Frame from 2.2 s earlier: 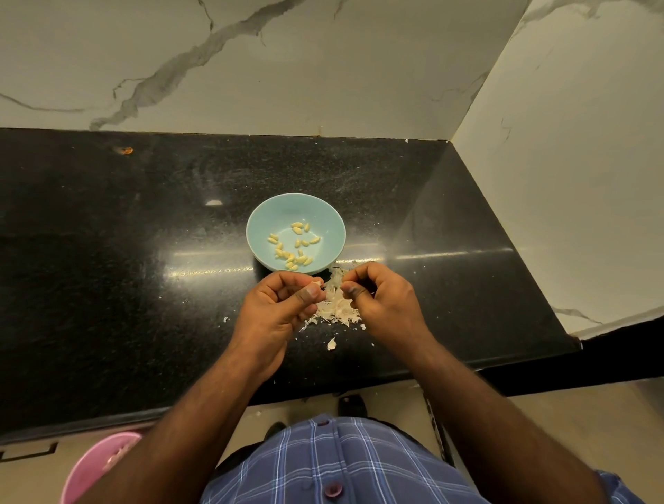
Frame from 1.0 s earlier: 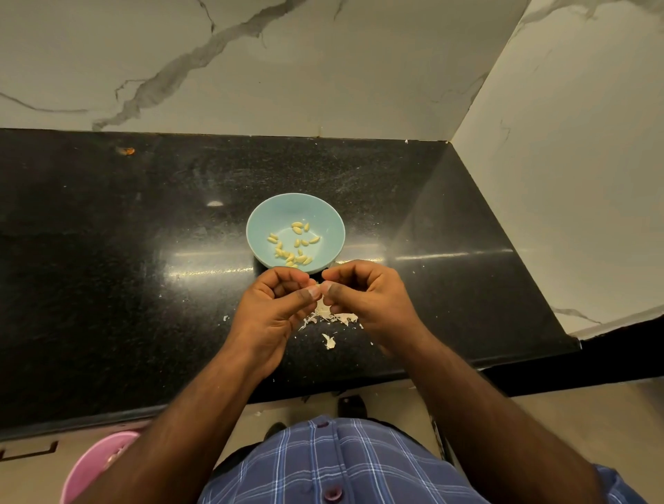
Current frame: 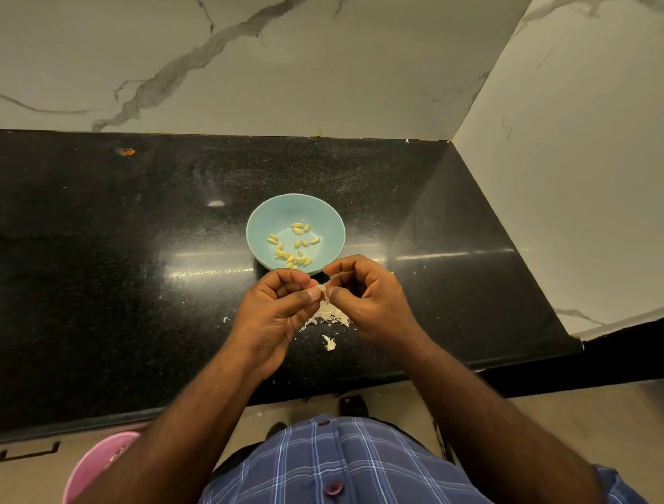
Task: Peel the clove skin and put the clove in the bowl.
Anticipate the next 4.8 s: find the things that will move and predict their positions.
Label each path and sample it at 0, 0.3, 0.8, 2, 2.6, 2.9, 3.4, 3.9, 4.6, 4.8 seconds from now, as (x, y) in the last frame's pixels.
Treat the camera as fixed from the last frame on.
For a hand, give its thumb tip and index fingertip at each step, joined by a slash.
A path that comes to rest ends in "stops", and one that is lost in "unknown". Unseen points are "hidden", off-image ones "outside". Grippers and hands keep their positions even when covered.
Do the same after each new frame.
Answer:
small garlic clove: hidden hidden hidden hidden (267, 317) (268, 319) (287, 304) (304, 304) (314, 300) (310, 300)
left hand: (316, 294)/(309, 279) (318, 296)/(312, 281) (318, 297)/(312, 277) (293, 290)/(306, 285) (259, 307)/(261, 301) (270, 314)/(271, 309) (284, 305)/(289, 298) (303, 306)/(302, 297) (309, 300)/(311, 293) (307, 303)/(309, 296)
right hand: (330, 288)/(326, 273) (333, 286)/(326, 274) (339, 282)/(331, 271) (332, 287)/(335, 283) (325, 234)/(322, 227) (312, 272)/(313, 276) (303, 310)/(300, 300) (309, 304)/(306, 301) (333, 293)/(324, 291) (334, 292)/(337, 290)

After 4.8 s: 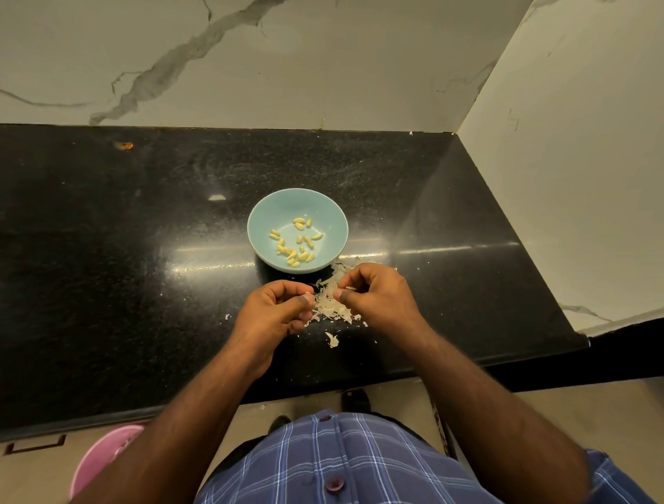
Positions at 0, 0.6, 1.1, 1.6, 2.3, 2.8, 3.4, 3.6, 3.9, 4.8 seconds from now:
small garlic clove: (312, 297) (314, 295) (320, 286) (316, 289) (323, 287) stops
left hand: (310, 300)/(312, 293) (307, 297)/(312, 293) (316, 288)/(320, 280) (313, 287)/(322, 296) stops
right hand: (336, 288)/(340, 287) (322, 290)/(316, 285) (327, 286)/(323, 279) (331, 288)/(325, 287) (326, 289)/(324, 288) (325, 288)/(323, 285) (325, 289)/(325, 284) (324, 292)/(322, 288) (325, 298)/(324, 296) (326, 286)/(323, 285)

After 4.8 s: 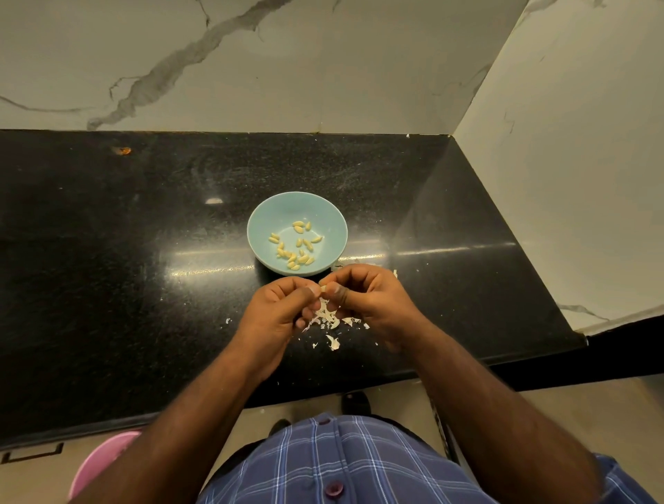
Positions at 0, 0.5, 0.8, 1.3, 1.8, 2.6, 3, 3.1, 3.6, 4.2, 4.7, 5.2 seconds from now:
small garlic clove: (322, 289) (320, 297) (314, 304) (324, 298) (321, 298) (322, 291) (324, 295) (327, 299) (326, 296) (336, 287) (330, 292) (332, 295)
left hand: (317, 289)/(323, 297) (314, 295)/(319, 307) (311, 300)/(307, 304) (322, 293)/(325, 297) (317, 299)/(330, 303) (316, 290)/(320, 287) (316, 297)/(323, 293) (316, 299)/(326, 297) (320, 305)/(329, 306) (309, 285)/(316, 301) (327, 293)/(327, 288) (326, 299)/(331, 293)
right hand: (327, 289)/(324, 288) (325, 300)/(324, 292) (332, 299)/(334, 285) (326, 301)/(332, 288) (328, 299)/(329, 290) (327, 295)/(336, 276) (328, 299)/(339, 276) (330, 301)/(340, 278) (332, 294)/(341, 277) (334, 293)/(348, 270) (332, 294)/(345, 276) (335, 299)/(342, 275)

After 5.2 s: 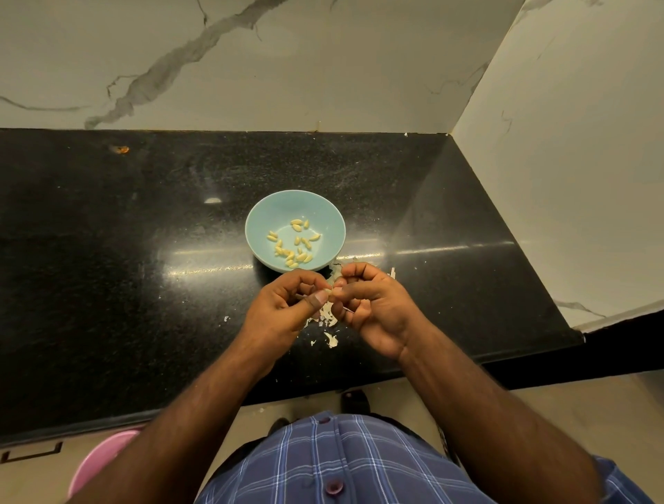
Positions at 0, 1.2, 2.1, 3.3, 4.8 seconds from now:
small garlic clove: (330, 292) (330, 297) (325, 296) (322, 293) (331, 273)
left hand: (324, 296)/(329, 290) (322, 297)/(326, 288) (323, 298)/(323, 290) (319, 296)/(320, 293) (320, 305)/(315, 306)
right hand: (333, 297)/(340, 272) (334, 297)/(340, 277) (330, 297)/(329, 276) (329, 295)/(324, 277) (332, 274)/(333, 269)

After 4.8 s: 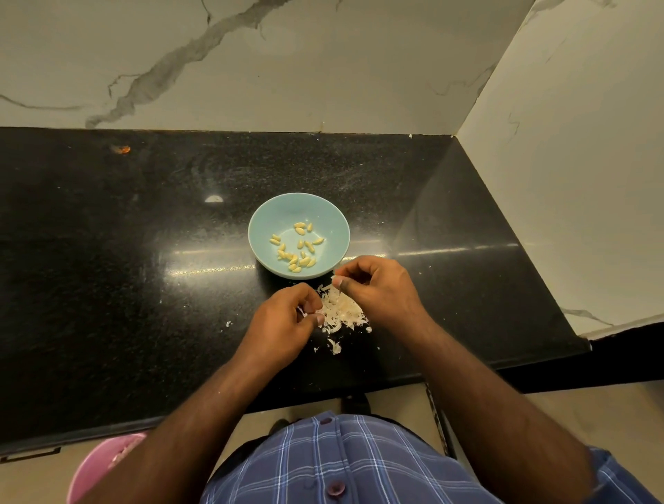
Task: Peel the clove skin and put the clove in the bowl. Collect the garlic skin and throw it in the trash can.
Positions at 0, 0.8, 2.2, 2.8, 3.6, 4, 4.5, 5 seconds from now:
bunch of garlic skins: (341, 308) (341, 308) (341, 308) (325, 318) (327, 333) (321, 335) (314, 339) (294, 359)
left hand: (324, 312)/(319, 312) (298, 298)/(295, 277) (270, 286)/(262, 267) (287, 288)/(283, 265) (315, 340)/(306, 298) (312, 330)/(301, 299) (282, 302)/(290, 294) (298, 274)/(328, 278)
right hand: (336, 280)/(337, 275) (368, 245)/(364, 249) (376, 287)/(383, 266) (345, 275)/(346, 264) (323, 350)/(325, 284) (312, 343)/(305, 293) (334, 315)/(317, 304) (317, 311)/(298, 297)

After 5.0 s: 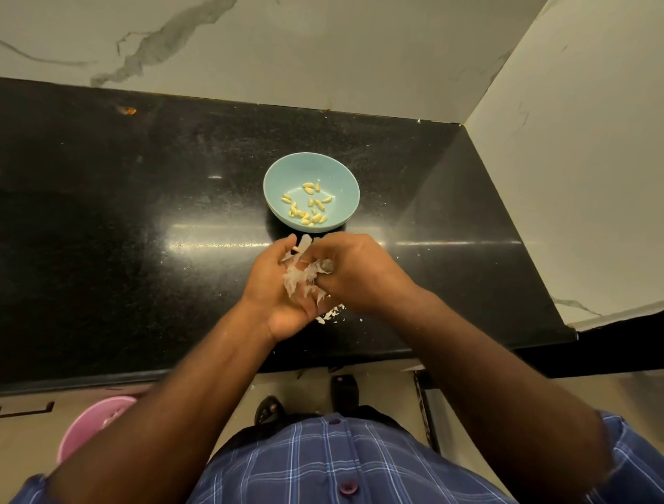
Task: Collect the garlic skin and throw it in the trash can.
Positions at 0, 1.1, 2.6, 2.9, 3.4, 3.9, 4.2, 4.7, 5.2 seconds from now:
bunch of garlic skins: (305, 274) (263, 268) (220, 273) (223, 278) (232, 296) (266, 374) (292, 412) (316, 385) (310, 385)
loose garlic skin scraps: (331, 313) (331, 313) (282, 296) (302, 300) (295, 308) (302, 310) (305, 311) (302, 311) (302, 328)
left hand: (300, 242)/(330, 247) (252, 244)/(278, 235) (201, 251)/(232, 239) (205, 254)/(236, 245) (212, 274)/(245, 264) (242, 349)/(277, 337) (274, 386)/(303, 380) (302, 365)/(323, 346) (298, 356)/(321, 342)
right hand: (318, 277)/(299, 263) (335, 254)/(343, 237) (274, 303)/(267, 284) (320, 274)/(329, 253) (294, 278)/(295, 255) (319, 297)/(316, 270) (340, 288)/(325, 271) (318, 300)/(306, 274) (333, 341)/(321, 308)

